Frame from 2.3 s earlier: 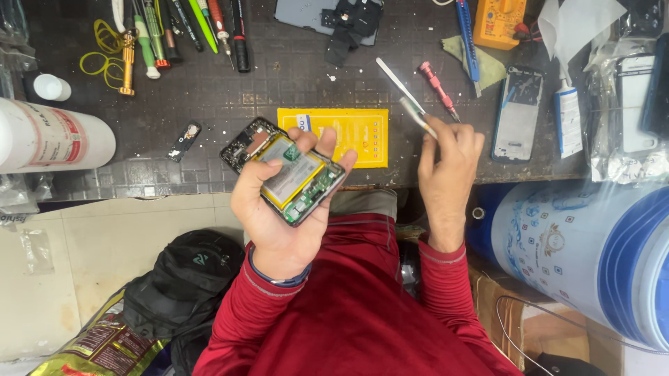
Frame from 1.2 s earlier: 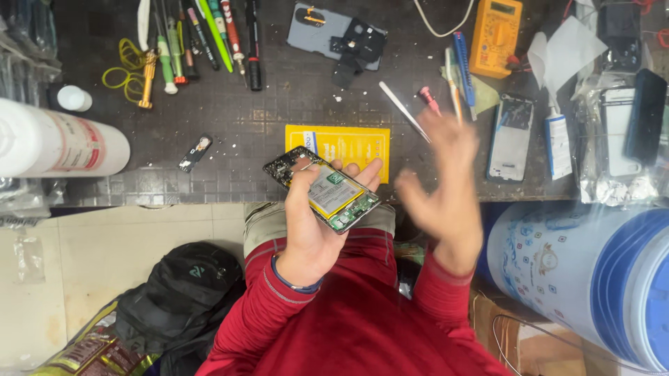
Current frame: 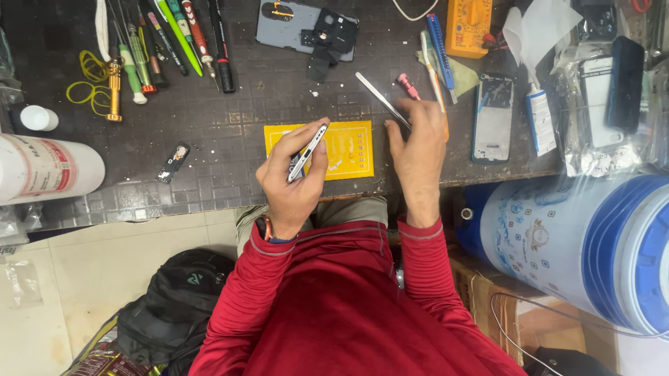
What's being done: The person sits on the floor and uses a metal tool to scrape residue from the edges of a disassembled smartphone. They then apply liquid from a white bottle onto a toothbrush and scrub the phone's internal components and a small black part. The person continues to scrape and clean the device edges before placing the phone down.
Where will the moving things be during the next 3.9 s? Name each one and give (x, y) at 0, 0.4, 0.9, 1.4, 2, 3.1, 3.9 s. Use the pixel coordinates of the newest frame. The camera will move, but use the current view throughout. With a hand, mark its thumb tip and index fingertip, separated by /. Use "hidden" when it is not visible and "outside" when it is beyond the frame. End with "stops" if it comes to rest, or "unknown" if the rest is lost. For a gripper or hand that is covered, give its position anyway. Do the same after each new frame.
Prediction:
disassembled smartphone: (307, 153) (314, 150) (315, 156) (322, 159) (335, 167) (337, 167) (321, 170)
long metal tweezers: (383, 100) (402, 108) (428, 119) (420, 136) (417, 157) (336, 242) (421, 124)
left hand: (322, 142)/(313, 126) (326, 144)/(319, 129) (330, 147)/(322, 133) (332, 150)/(327, 134) (345, 162)/(340, 141) (345, 166)/(336, 142) (328, 160)/(328, 133)
right hand: (391, 120)/(402, 100) (413, 114)/(412, 105) (404, 124)/(406, 118) (387, 144)/(395, 133) (364, 164)/(370, 153) (334, 193)/(329, 192) (397, 137)/(382, 127)

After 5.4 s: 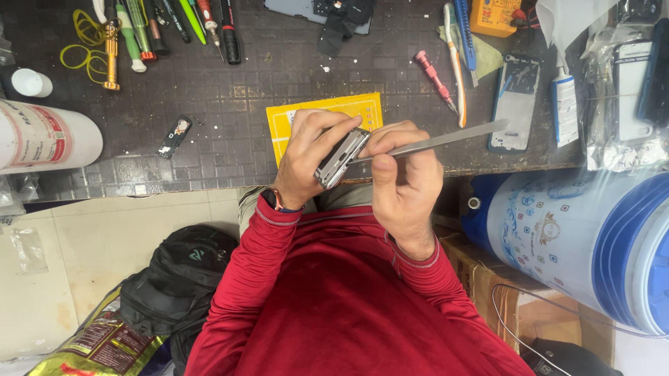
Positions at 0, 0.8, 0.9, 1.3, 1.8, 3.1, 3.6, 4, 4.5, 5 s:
long metal tweezers: (431, 142) (396, 179) (388, 187) (342, 232) (402, 225) (426, 156) (393, 176) (360, 218) (363, 230) (433, 157)
left hand: (353, 151)/(356, 118) (357, 153)/(353, 116) (359, 154)/(353, 116) (351, 151)/(351, 115) (347, 147)/(347, 114) (353, 150)/(352, 118) (355, 148)/(350, 115) stops
right hand: (374, 156)/(378, 145) (353, 153)/(360, 151) (351, 154)/(358, 152) (334, 169)/(333, 170) (365, 175)/(367, 160) (373, 163)/(386, 150) (352, 158)/(365, 157) (339, 163)/(350, 168) (345, 180)/(359, 187) (378, 166)/(379, 152)

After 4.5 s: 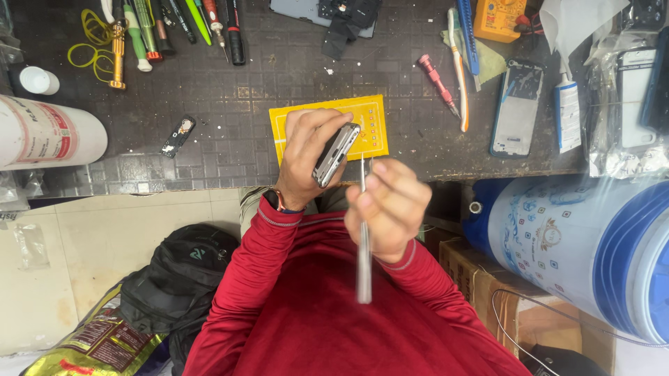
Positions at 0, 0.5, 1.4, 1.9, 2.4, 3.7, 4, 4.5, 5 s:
long metal tweezers: (364, 232) (435, 161) (402, 169) (413, 117) (439, 153) (417, 134) (420, 125) (413, 120) (445, 136)
left hand: (343, 148)/(345, 114) (351, 152)/(348, 117) (356, 149)/(352, 114) (351, 159)/(346, 118) (355, 153)/(351, 119) (352, 153)/(350, 118) (354, 156)/(351, 120) (357, 158)/(349, 119) (351, 151)/(349, 118)
right hand: (346, 182)/(360, 190) (379, 169)/(381, 155) (356, 156)/(359, 153) (370, 142)/(357, 147) (389, 161)/(381, 147) (365, 150)/(358, 151) (371, 149)/(358, 150) (387, 139)/(366, 155) (398, 148)/(390, 138)

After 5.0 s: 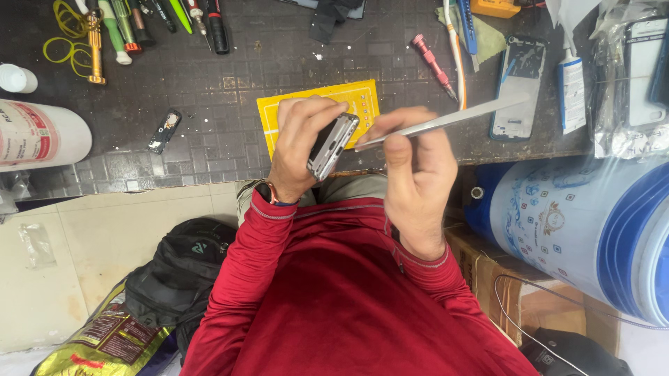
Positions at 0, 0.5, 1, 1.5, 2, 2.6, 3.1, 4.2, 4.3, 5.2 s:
long metal tweezers: (441, 121) (425, 80) (460, 102) (427, 174) (413, 189) (412, 132) (411, 115) (417, 120) (414, 114) (440, 147)
left hand: (346, 139)/(341, 105) (354, 148)/(350, 106) (348, 144)/(346, 110) (345, 138)/(340, 107) (351, 142)/(345, 108) (352, 147)/(348, 111) (354, 146)/(344, 107) (356, 150)/(347, 111) (357, 153)/(346, 110) (352, 143)/(348, 108)
right hand: (392, 135)/(384, 125) (379, 97)/(382, 88) (405, 110)/(412, 102) (373, 174)/(381, 157) (358, 169)/(367, 163) (369, 152)/(368, 145) (374, 140)/(370, 137) (366, 148)/(365, 145) (367, 145)/(363, 142) (379, 155)/(381, 149)

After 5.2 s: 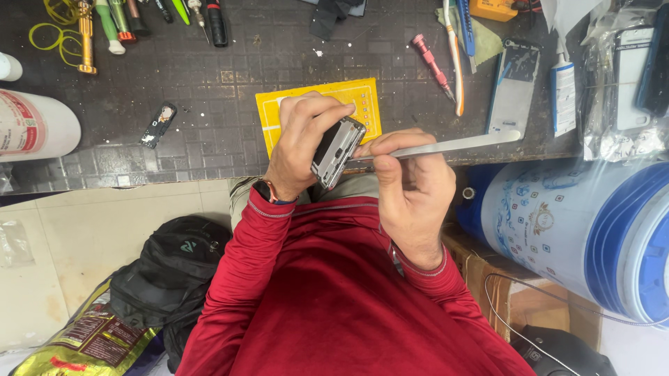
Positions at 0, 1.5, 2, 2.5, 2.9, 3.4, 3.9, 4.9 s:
disassembled smartphone: (338, 153) (332, 148) (325, 147) (332, 151) (333, 151) (334, 151) (332, 146) (327, 147)
long metal tweezers: (439, 146) (334, 234) (394, 227) (439, 175) (426, 180) (418, 172) (367, 219) (323, 223)
left hand: (349, 141)/(347, 106) (344, 133)/(338, 102) (338, 130)/(333, 99) (346, 136)/(340, 103) (347, 137)/(343, 104) (347, 138)/(343, 104) (347, 136)/(337, 99) (340, 132)/(332, 99)
right hand: (379, 153)/(380, 147) (325, 177)/(335, 178) (353, 171)/(368, 171) (385, 173)/(396, 152) (374, 171)/(387, 156) (361, 161)/(371, 153) (339, 163)/(345, 167) (324, 177)/(308, 191)

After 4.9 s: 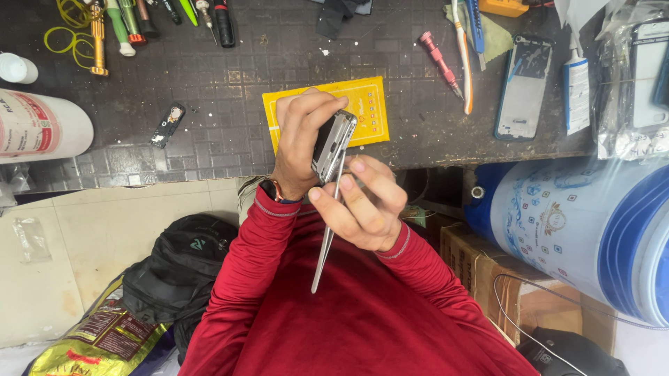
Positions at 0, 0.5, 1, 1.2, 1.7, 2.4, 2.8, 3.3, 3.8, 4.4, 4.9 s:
long metal tweezers: (329, 222) (415, 79) (457, 79) (455, 98) (433, 155) (419, 132) (415, 92) (454, 116) (441, 142) (411, 161) (347, 228)
right hand: (331, 177)/(314, 191) (385, 92)/(389, 82) (419, 90)/(423, 81) (420, 104)/(422, 94) (384, 159)/(387, 139) (364, 138)/(363, 137) (374, 121)/(364, 122) (406, 132)/(396, 129) (389, 148)/(388, 140) (354, 155)/(363, 148) (336, 166)/(333, 171)

